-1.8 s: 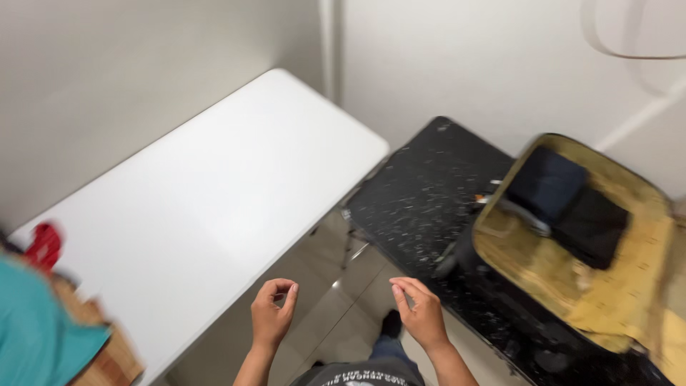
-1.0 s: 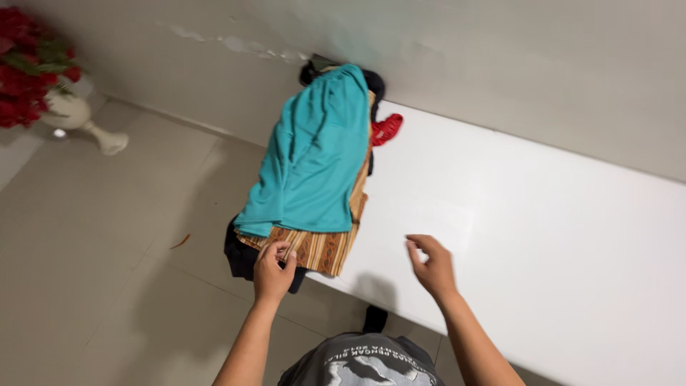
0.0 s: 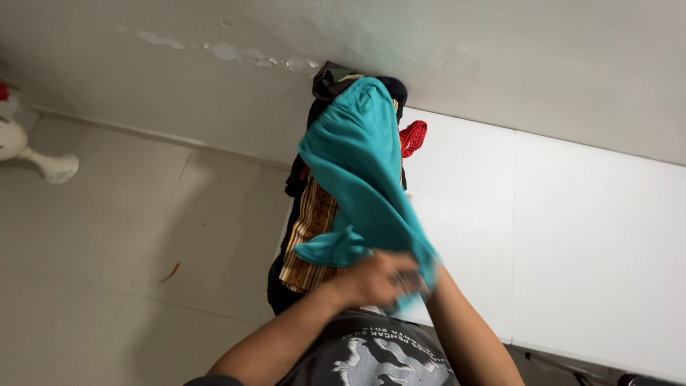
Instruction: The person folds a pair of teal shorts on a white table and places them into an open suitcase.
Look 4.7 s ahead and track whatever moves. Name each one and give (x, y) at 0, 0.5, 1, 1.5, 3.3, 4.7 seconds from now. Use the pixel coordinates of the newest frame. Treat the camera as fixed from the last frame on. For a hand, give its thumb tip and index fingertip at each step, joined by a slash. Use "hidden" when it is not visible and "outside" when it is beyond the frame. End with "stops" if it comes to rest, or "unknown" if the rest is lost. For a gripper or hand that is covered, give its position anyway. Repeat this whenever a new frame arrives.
teal shorts: (364, 182) (416, 227) (417, 226) (439, 286) outside (555, 180)
left hand: (420, 286)/(424, 283) (384, 224)/(364, 194) (424, 228)/(427, 221) (459, 362)/(487, 354) outside (501, 164)/(494, 140)
right hand: (385, 204)/(371, 207) (416, 283)/(433, 277) (408, 296)/(419, 290) (435, 342)/(467, 317) outside (569, 204)/(606, 194)

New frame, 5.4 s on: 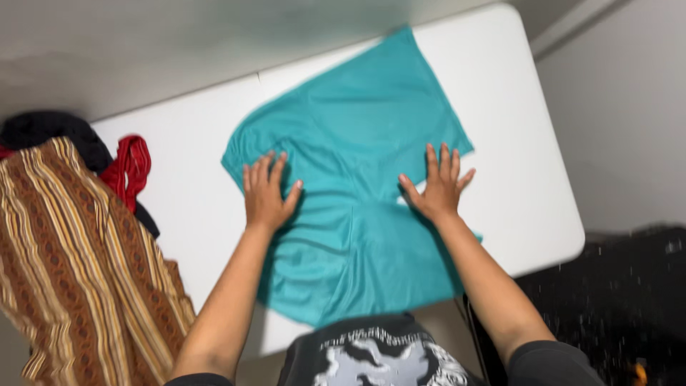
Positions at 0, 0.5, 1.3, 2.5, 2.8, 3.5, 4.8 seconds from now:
teal shorts: (352, 188) (380, 203) (387, 232) (359, 193) (356, 192) (355, 217) (348, 225)
left hand: (300, 186)/(282, 157) (349, 329)/(355, 314) (288, 315)/(294, 307) (258, 247)/(243, 246) (257, 242)/(243, 245) (255, 271)/(248, 268) (280, 266)/(264, 262)
right hand: (400, 181)/(431, 148) (351, 354)/(372, 326) (494, 366)/(491, 353) (414, 79)/(415, 81) (397, 85)/(401, 78) (399, 121)/(404, 111) (480, 237)/(491, 230)

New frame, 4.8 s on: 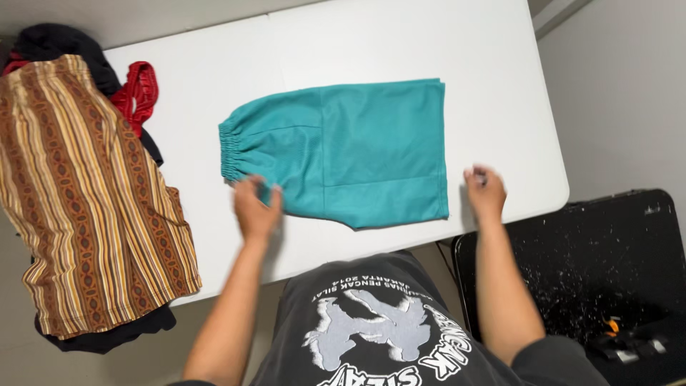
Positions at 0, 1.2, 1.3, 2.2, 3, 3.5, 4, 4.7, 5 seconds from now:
teal shorts: (343, 152) (341, 161) (339, 160) (335, 169) (335, 164) (350, 172) (347, 172) (333, 186) (339, 167)
left hand: (276, 188)/(261, 183) (372, 238)/(379, 221) (370, 227)/(376, 216) (323, 157)/(299, 139) (422, 219)/(428, 204) (410, 112)/(411, 101) (404, 89)/(396, 88) (317, 130)/(303, 116) (334, 219)/(323, 202)
right hand: (465, 174)/(475, 169) (430, 222)/(430, 205) (438, 225)/(437, 214) (394, 213)/(411, 187) (455, 205)/(427, 194) (425, 229)/(431, 227) (430, 233)/(430, 233) (439, 242)/(440, 247) (436, 232)/(456, 229)

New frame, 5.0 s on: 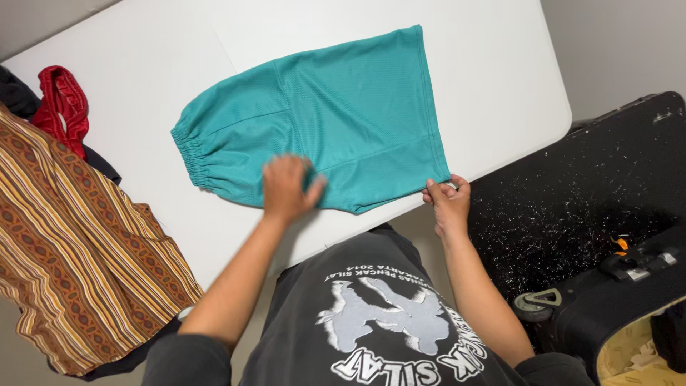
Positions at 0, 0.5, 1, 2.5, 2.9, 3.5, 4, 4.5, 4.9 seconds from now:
teal shorts: (322, 123) (325, 120) (323, 132) (325, 157) (321, 167) (328, 147) (326, 151) (319, 154) (320, 155)
left hand: (322, 181)/(308, 164) (366, 201)/(369, 198) (230, 155)/(181, 146) (225, 179)/(204, 184) (248, 196)/(218, 176) (309, 177)/(285, 144) (307, 163)/(283, 126) (307, 148)/(285, 112) (302, 140)/(285, 105)
right hand: (429, 183)/(450, 176) (439, 169)/(454, 165) (330, 223)/(332, 191) (259, 234)/(252, 214) (285, 234)/(289, 206) (354, 189)/(376, 160) (360, 157)/(378, 125) (365, 106)/(392, 73) (375, 103)/(394, 71)

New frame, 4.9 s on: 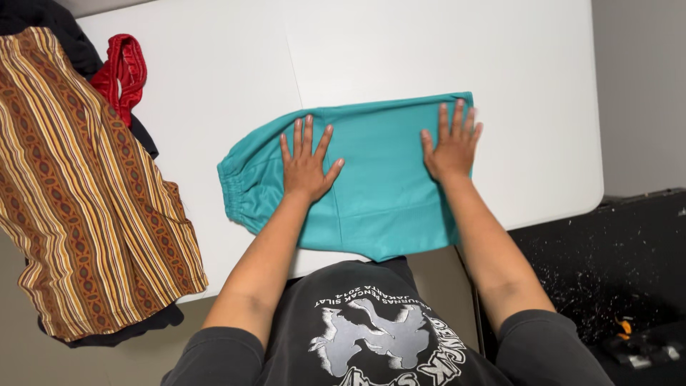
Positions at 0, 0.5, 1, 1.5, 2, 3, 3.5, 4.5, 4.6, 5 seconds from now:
teal shorts: (356, 177) (360, 170) (360, 182) (362, 169) (349, 161) (356, 165) (355, 180) (368, 135) (368, 151) (363, 156)
left hand: (341, 161)/(329, 125) (326, 204)/(320, 173) (287, 216)/(272, 185) (301, 176)/(296, 147) (325, 158)/(310, 123) (320, 212)/(302, 176) (267, 151)/(253, 138) (255, 192)/(262, 190) (260, 202)/(268, 198) (296, 224)/(287, 207)
right hand: (418, 133)/(442, 105) (418, 195)/(439, 169) (329, 224)/(340, 195) (307, 164)/(314, 134) (352, 163)/(367, 129) (446, 204)/(470, 181) (429, 118)/(431, 96) (472, 194)/(471, 186) (469, 210)/(468, 199) (455, 207)/(457, 198)

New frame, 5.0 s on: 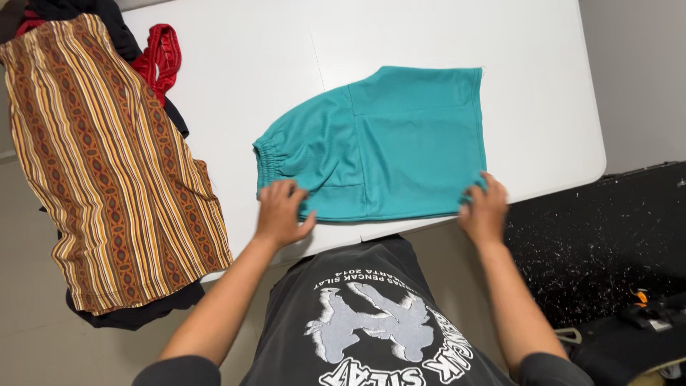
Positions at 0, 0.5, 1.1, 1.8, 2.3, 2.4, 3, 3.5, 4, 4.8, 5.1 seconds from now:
teal shorts: (377, 150) (380, 158) (376, 160) (368, 163) (375, 170) (375, 175) (361, 191) (360, 197) (356, 194) (365, 171) (381, 182)
left hand: (311, 215)/(304, 198) (335, 234)/(332, 225) (332, 177)/(325, 155) (348, 226)/(347, 186) (346, 232)/(336, 191) (355, 215)/(344, 177) (364, 154)/(354, 125) (375, 117)/(367, 119) (367, 192)/(360, 160) (355, 218)/(348, 185) (311, 253)/(309, 237)
right hand: (466, 203)/(468, 193) (471, 226)/(471, 217) (378, 185)/(389, 165) (384, 188)/(399, 158) (445, 201)/(474, 183) (438, 193)/(467, 172) (402, 141)/(416, 112) (450, 127)/(456, 127) (375, 182)/(388, 151) (466, 197)/(502, 179) (355, 259)/(359, 239)

